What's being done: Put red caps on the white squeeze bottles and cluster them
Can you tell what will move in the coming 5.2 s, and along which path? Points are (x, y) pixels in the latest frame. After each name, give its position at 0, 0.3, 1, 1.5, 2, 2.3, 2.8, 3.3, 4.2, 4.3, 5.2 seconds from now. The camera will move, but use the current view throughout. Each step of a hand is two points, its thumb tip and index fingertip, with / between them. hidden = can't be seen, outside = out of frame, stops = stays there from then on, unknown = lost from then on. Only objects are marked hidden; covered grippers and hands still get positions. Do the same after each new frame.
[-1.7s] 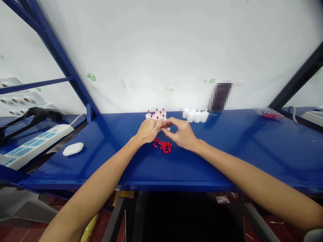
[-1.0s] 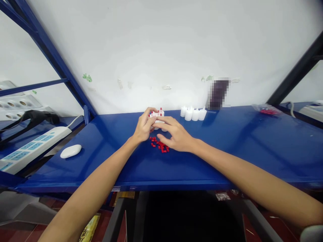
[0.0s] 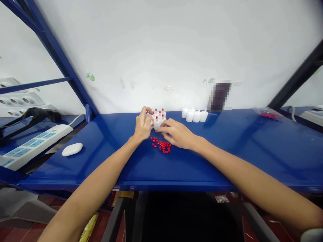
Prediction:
white squeeze bottle: hidden (151, 123) (155, 128) (152, 125) (153, 128) (165, 127) (164, 128) (163, 125) hidden hidden hidden
white squeeze bottle: hidden hidden hidden hidden hidden hidden (148, 127) (149, 130) (151, 125) (151, 124) (156, 125)
left hand: (150, 116)/(152, 115) (152, 117)/(155, 117) (159, 118)/(163, 118) (154, 119)/(161, 113) (154, 114)/(157, 108) (149, 110)/(153, 109) (149, 116)/(154, 115) (151, 125)/(151, 132) (151, 120)/(155, 122) (152, 119)/(154, 119) (163, 119)/(163, 120)
right hand: (163, 133)/(156, 132) (161, 137)/(154, 141) (159, 124)/(160, 124) (162, 131)/(157, 128) (160, 134)/(151, 121) (168, 128)/(161, 121) (168, 127)/(162, 124) (163, 134)/(160, 135) (161, 128)/(160, 127) (161, 123)/(162, 123) (159, 125)/(160, 123)

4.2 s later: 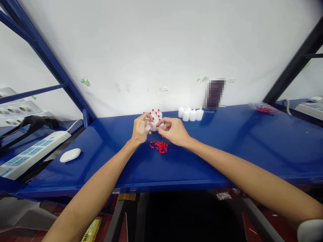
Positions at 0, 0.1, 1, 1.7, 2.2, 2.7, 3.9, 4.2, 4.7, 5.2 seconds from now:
white squeeze bottle: (148, 127) (147, 126) (152, 127) (146, 126) (157, 132) (158, 133) hidden hidden (157, 130) (157, 130)
white squeeze bottle: hidden hidden hidden hidden hidden (139, 123) (148, 124) (148, 124) (154, 124) (153, 124)
left hand: (148, 121)/(151, 123) (148, 121)/(150, 120) (158, 120)/(159, 121) (147, 120)/(147, 114) (142, 115)/(145, 117) (137, 116)/(135, 115) (146, 119)/(150, 123) (147, 119)/(151, 124) (156, 119)/(160, 123) (158, 121)/(159, 120)
right hand: (158, 129)/(157, 129) (157, 124)/(159, 124) (155, 127)/(156, 124) (157, 134)/(152, 133) (160, 132)/(154, 131) (160, 136)/(157, 136) (157, 140)/(150, 141) (156, 141)/(150, 143) (158, 125)/(155, 123) (159, 126)/(156, 122)

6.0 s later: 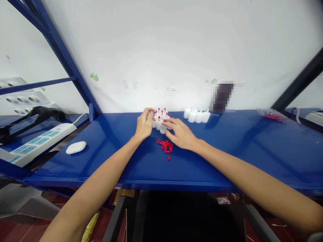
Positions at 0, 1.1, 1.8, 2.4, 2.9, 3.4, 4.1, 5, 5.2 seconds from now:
white squeeze bottle: (192, 117) (180, 120) (162, 121) (158, 122) (153, 122) (159, 122) (159, 125) (171, 124) (171, 124)
left hand: (152, 113)/(157, 112) (157, 116)/(161, 122) (161, 116)/(165, 113) (158, 111)/(163, 114) (153, 114)/(157, 117) (159, 121)/(163, 125) (168, 121)/(162, 133) (152, 113)/(154, 125) (153, 113)/(153, 126)
right hand: (166, 130)/(161, 125) (181, 126)/(177, 117) (163, 128)/(159, 118) (167, 124)/(167, 110) (163, 141)/(157, 144) (169, 122)/(167, 122) (164, 126)/(167, 123) (169, 127)/(163, 119) (167, 131)/(161, 123)

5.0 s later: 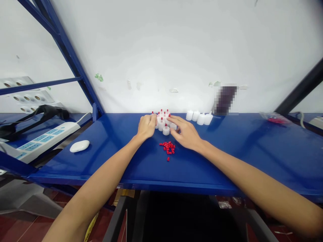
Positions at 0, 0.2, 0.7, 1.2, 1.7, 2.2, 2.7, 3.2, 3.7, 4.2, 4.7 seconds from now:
white squeeze bottle: hidden hidden hidden (160, 128) (162, 130) (161, 126) (165, 128) (172, 131) hidden hidden hidden
left hand: (155, 114)/(156, 126) (155, 114)/(155, 127) (157, 115)/(156, 128) (163, 117)/(163, 132) (168, 119)/(166, 135) (163, 119)/(164, 121) (165, 118)/(167, 123) (163, 129)/(166, 120) (163, 123)/(164, 122) (164, 121)/(165, 122) (160, 116)/(165, 121)
right hand: (171, 129)/(165, 120) (169, 133)/(163, 125) (160, 145)/(162, 146) (165, 123)/(166, 123) (164, 124)/(165, 124) (166, 131)/(168, 132) (171, 127)/(165, 125) (175, 129)/(171, 126) (169, 139)/(163, 140) (168, 140)/(162, 139) (168, 137)/(161, 136)

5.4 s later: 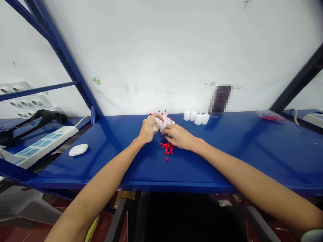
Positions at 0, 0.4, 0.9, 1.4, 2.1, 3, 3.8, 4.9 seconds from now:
white squeeze bottle: (154, 128) (159, 130) (158, 128) (171, 132) (171, 132) hidden hidden hidden
white squeeze bottle: hidden hidden hidden hidden (146, 124) (154, 125) (158, 127) (157, 130)
left hand: (155, 117)/(162, 121) (162, 121)/(168, 123) (159, 127)/(165, 116) (159, 119)/(162, 115) (143, 114)/(146, 118) (155, 118)/(158, 125) (160, 125)/(166, 124) (159, 120)/(163, 114)
right hand: (166, 137)/(161, 137) (162, 130)/(160, 129) (167, 130)/(165, 131) (172, 127)/(165, 124) (172, 133)/(171, 133) (160, 140)/(164, 144) (164, 128)/(160, 128) (165, 136)/(153, 130)

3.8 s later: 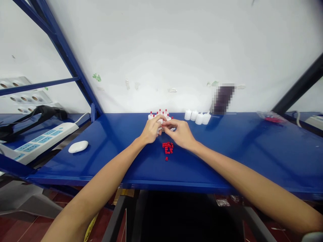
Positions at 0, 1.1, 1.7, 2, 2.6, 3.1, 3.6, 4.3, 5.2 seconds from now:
white squeeze bottle: (159, 126) (158, 129) (169, 130) (170, 130) (170, 129) (170, 129) hidden hidden hidden
white squeeze bottle: (199, 120) (199, 120) (199, 120) (199, 120) (191, 122) (185, 124) (165, 132) (156, 122) (160, 125)
small red cap: (163, 126) (160, 124) (169, 124) (170, 124) (170, 121) (170, 121) hidden hidden hidden
left hand: (161, 124)/(167, 123) (160, 119)/(164, 113) (155, 116)/(159, 117) (159, 119)/(161, 121) (157, 118)/(159, 121) (156, 116)/(159, 121) (165, 119)/(170, 117) (158, 118)/(157, 126) (162, 123)/(162, 128)
right hand: (165, 127)/(161, 127) (165, 135)/(153, 128) (174, 129)/(167, 125) (174, 130)/(167, 127) (195, 119)/(199, 117) (183, 127)/(180, 122) (163, 138)/(157, 122) (169, 141)/(166, 141) (173, 135)/(172, 138)

